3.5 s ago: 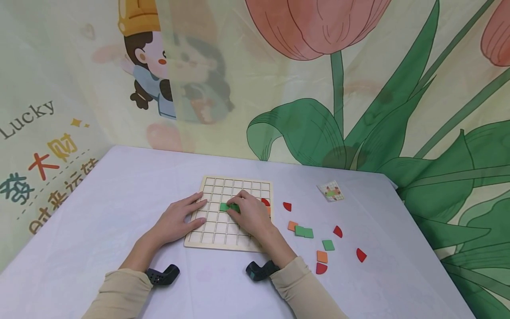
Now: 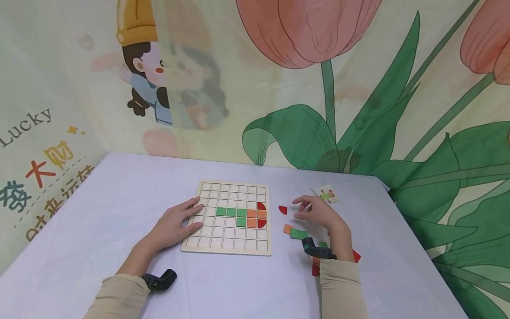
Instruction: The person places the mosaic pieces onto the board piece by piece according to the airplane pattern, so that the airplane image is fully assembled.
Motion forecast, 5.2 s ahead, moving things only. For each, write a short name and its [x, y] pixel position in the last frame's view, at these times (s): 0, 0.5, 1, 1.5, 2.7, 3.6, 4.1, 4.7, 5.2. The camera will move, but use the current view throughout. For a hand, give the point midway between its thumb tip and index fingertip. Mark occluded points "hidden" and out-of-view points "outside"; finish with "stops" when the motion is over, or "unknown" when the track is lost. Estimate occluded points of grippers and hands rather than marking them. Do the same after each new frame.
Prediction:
green square tile: [323, 245] [322, 245] [321, 246] [317, 238] [303, 212] [300, 211] [300, 211] [289, 206] [282, 205]
right hand: [292, 211] [309, 228] [315, 235] [311, 228] [302, 214] [300, 214] [300, 212] [289, 209] [282, 207]

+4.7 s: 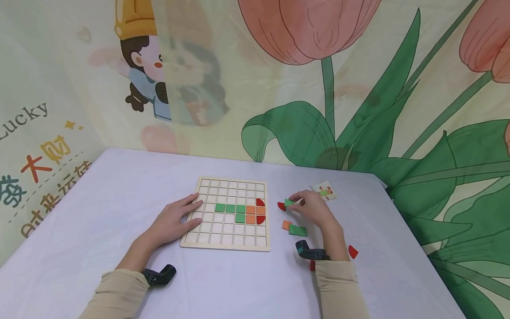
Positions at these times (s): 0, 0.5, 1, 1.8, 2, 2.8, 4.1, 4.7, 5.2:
green square tile: [288, 203] [282, 202] [271, 202] [262, 203] [261, 204] [253, 207] [235, 214] [233, 216] [231, 217]
right hand: [288, 206] [281, 204] [270, 205] [261, 206] [260, 206] [251, 210] [233, 216] stops

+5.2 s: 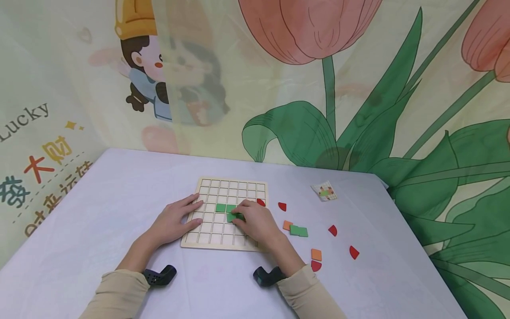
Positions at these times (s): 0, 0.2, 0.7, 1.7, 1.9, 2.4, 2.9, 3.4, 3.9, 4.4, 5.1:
right hand: [230, 218] [230, 218] [229, 218] [228, 220] [228, 220] [229, 220] [230, 219] [230, 218] [243, 210] [266, 202] [282, 211]

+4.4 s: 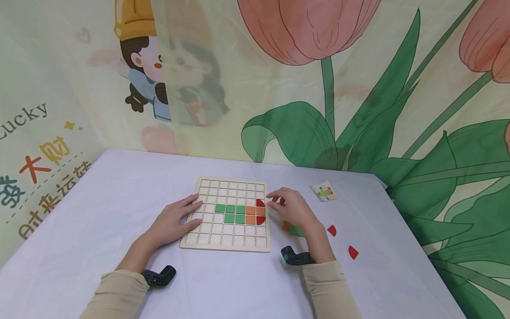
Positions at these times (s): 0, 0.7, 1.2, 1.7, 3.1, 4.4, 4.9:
green square tile: [293, 230] [293, 230] [293, 230] [294, 232] [298, 222] [295, 215] [293, 211]
right hand: [266, 203] [282, 212] [289, 224] [291, 228] [294, 219] [292, 218] [290, 214]

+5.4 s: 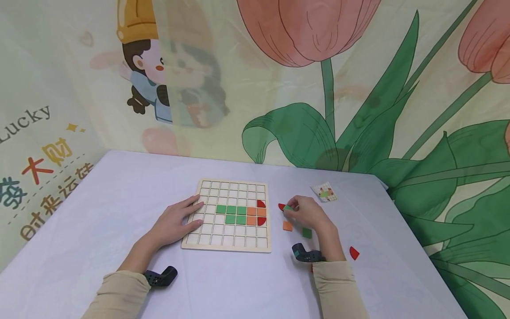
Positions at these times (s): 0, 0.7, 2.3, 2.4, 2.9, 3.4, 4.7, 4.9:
green square tile: [288, 208] [285, 205] [279, 207] [278, 207] [271, 204] [262, 205] [222, 215] [222, 216]
right hand: [285, 212] [282, 209] [275, 210] [274, 210] [268, 206] [259, 206] [219, 216] [218, 216]

